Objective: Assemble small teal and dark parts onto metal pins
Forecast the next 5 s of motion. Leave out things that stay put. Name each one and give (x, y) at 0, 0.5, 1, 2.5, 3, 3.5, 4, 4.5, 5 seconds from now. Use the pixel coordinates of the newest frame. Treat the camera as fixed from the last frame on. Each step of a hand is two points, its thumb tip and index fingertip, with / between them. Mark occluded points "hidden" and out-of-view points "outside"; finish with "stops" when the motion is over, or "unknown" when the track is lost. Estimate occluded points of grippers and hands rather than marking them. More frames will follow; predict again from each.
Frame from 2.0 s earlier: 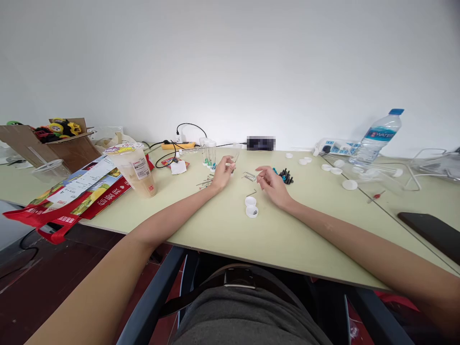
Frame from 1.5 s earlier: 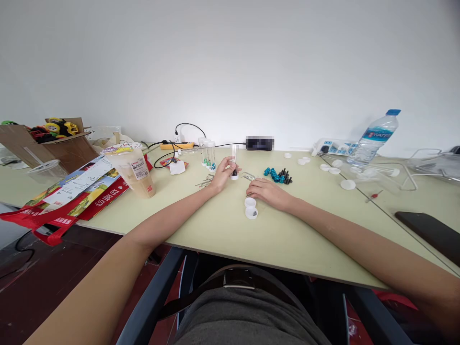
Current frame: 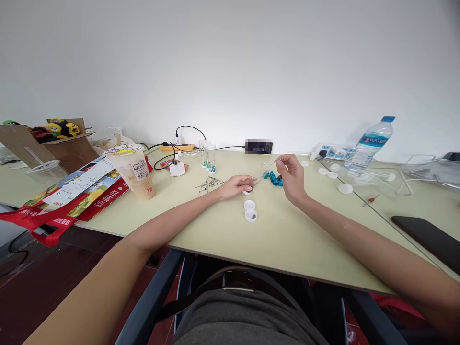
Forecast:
white tube cap: hidden hidden hidden hidden hidden (276, 168) (272, 169) (267, 167) (262, 167)

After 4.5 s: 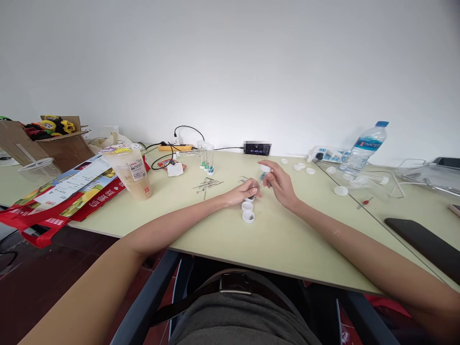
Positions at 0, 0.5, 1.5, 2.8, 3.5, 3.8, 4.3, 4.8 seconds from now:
clear plastic tube with white base and dark part inside: (257, 182) (256, 183) (248, 179) (216, 164) (214, 161) stops
white tube cap: (265, 169) (261, 168) (251, 164) (215, 150) (213, 148) stops
right hand: (268, 173)/(260, 164) (266, 171)/(256, 165) (249, 194)/(247, 176) (251, 194)/(245, 193) (251, 194)/(244, 192) (252, 194)/(245, 192) (251, 194)/(245, 192) (257, 187)/(250, 185)

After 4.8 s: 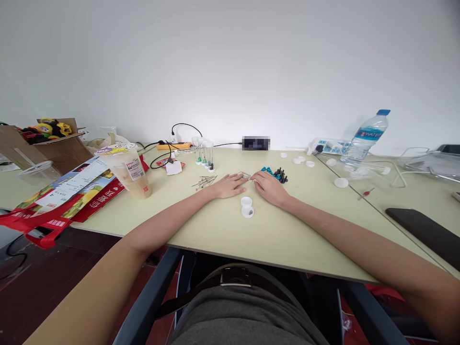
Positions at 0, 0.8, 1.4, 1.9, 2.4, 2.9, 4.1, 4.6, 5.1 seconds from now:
thin metal pin: hidden hidden hidden hidden hidden (223, 171) (236, 168) (242, 171) (247, 176)
left hand: (246, 190)/(249, 178) (202, 175)/(205, 175) (205, 168)/(207, 169) (204, 164)/(209, 164) (208, 164)/(211, 167) (226, 167)/(224, 170) (242, 170)/(240, 165) (242, 170)/(244, 178) (245, 174)/(247, 184)
right hand: (256, 183)/(249, 180) (255, 184)/(249, 181) (264, 178)/(260, 174) (272, 176)/(272, 176) (263, 179)/(260, 180) (251, 187)/(243, 184) (252, 182)/(248, 178) stops

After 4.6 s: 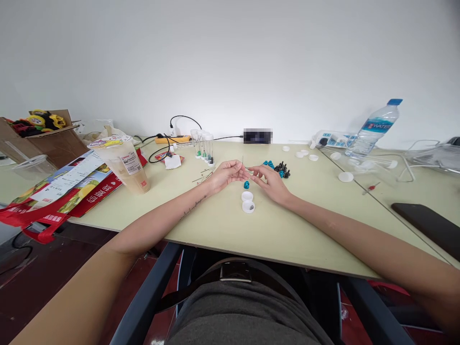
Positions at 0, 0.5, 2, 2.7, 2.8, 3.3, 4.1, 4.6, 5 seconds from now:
thin metal pin: (242, 165) (248, 170) (248, 175) (249, 175) (248, 176) (249, 176) (250, 174) (249, 175) (243, 170)
left hand: (242, 164)/(244, 171) (246, 168)/(248, 178) (248, 187)/(247, 183) (247, 187)/(246, 180) (244, 181)/(243, 174) (234, 175)/(239, 175) (238, 175)/(245, 178) (248, 189)/(250, 185) (246, 187)/(242, 181)
right hand: (253, 176)/(249, 173) (254, 176)/(252, 173) (251, 174)/(250, 177) (251, 176)/(248, 179) (252, 175)/(246, 177) (254, 178)/(244, 177) (257, 177)/(257, 179) (259, 175)/(261, 178) (258, 174)/(264, 183)

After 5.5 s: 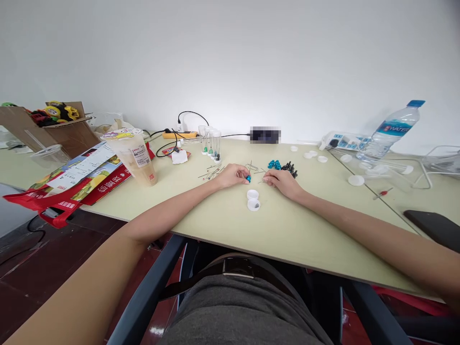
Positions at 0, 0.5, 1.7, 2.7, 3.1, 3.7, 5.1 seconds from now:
white lid holding tiny screws: (254, 205) (254, 205) (254, 205) (253, 190) (251, 188) stops
small metal hex key: (262, 179) (262, 181) (262, 184) (258, 188) (256, 188) (256, 188) (258, 184)
left hand: (250, 184)/(251, 178) (245, 177)/(242, 178) (251, 201)/(246, 198) (253, 194)/(256, 188) (250, 192)/(253, 186) (251, 195)/(254, 186) (250, 196)/(252, 186)
right hand: (267, 177)/(267, 182) (268, 178)/(267, 182) (268, 184)/(264, 187) (265, 188)/(259, 188) (262, 191)/(260, 191) (262, 190)/(260, 191) (265, 183)/(260, 185)

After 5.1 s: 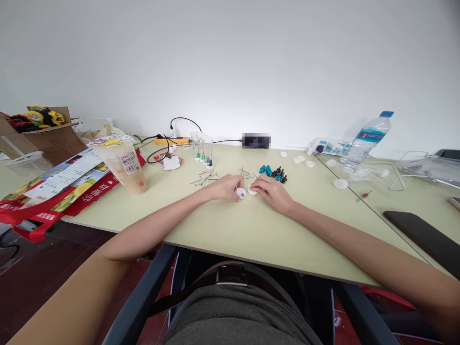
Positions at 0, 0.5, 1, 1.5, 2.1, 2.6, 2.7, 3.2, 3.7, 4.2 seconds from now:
empty white lid: (252, 192) (252, 192) (252, 192) (252, 192) (252, 192) (254, 187) (255, 184) (252, 181) stops
small metal hex key: (249, 189) (247, 191) (247, 191) (248, 191) (258, 178) (256, 180) (255, 181) (249, 183) stops
left hand: (241, 201)/(242, 191) (238, 196)/(244, 191) (240, 197)/(246, 192) (243, 198)/(246, 189) (247, 207)/(246, 195) (238, 186)/(237, 179) (238, 187)/(238, 179) (242, 188)/(242, 184) (243, 189)/(246, 186) (245, 192)/(243, 187)
right hand: (255, 188)/(250, 190) (252, 194)/(249, 195) (252, 194)/(249, 196) (253, 192)/(250, 194) (263, 177)/(262, 182) (260, 178)/(260, 183) (261, 178)/(261, 182) (256, 184)/(256, 187) (255, 186)/(254, 189) (254, 188)/(254, 192)

